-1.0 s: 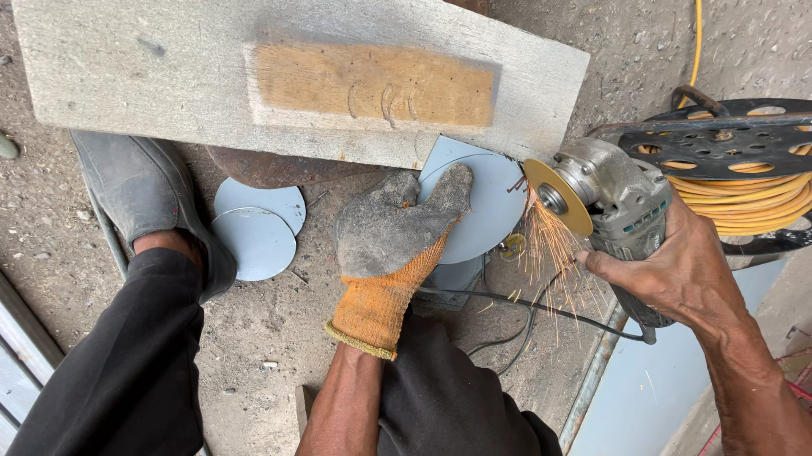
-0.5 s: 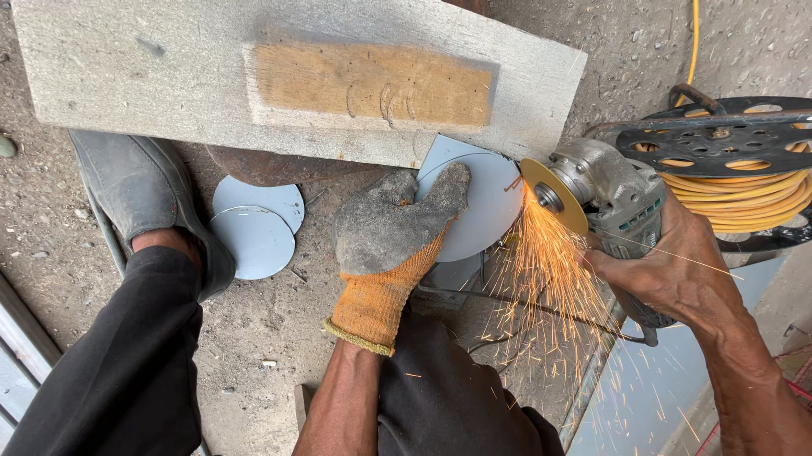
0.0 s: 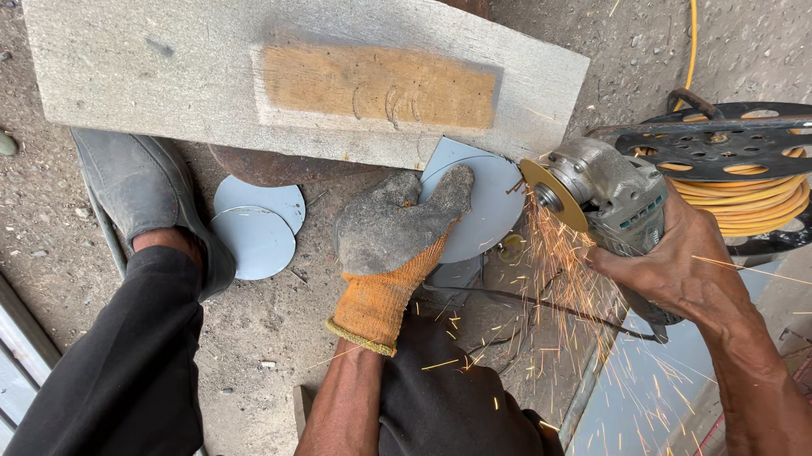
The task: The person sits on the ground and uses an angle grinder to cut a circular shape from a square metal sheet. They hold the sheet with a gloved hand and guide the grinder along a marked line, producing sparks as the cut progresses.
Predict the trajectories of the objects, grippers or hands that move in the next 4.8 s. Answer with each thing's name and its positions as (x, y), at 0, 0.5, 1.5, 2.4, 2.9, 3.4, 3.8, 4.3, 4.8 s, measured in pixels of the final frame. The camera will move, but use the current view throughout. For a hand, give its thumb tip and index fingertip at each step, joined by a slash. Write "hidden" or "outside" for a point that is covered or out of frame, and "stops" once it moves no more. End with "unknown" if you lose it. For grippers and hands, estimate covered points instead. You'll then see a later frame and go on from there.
angle grinder with yellow disc: (614, 213) (615, 217) (648, 264) (621, 362) (614, 344) (604, 275) (601, 237) (628, 236) (622, 225)
light blue rounded metal sheet with one corner: (472, 203) (471, 202) (473, 215) (732, 102) (503, 210) (448, 203) (476, 206) (487, 204) (485, 205)
left hand: (466, 192)/(433, 211) (457, 202)/(448, 190) (455, 220)/(442, 208) (757, 110)/(633, 132) (551, 171)/(497, 147) (426, 188)/(443, 154) (475, 191)/(460, 166) (481, 188)/(464, 175) (481, 182)/(454, 184)
right hand: (590, 259)/(621, 183) (588, 268)/(618, 190) (601, 304)/(619, 258) (596, 376)/(602, 349) (589, 358)/(591, 332) (569, 302)/(594, 239) (573, 277)/(616, 209) (603, 281)/(641, 206) (598, 268)/(650, 193)

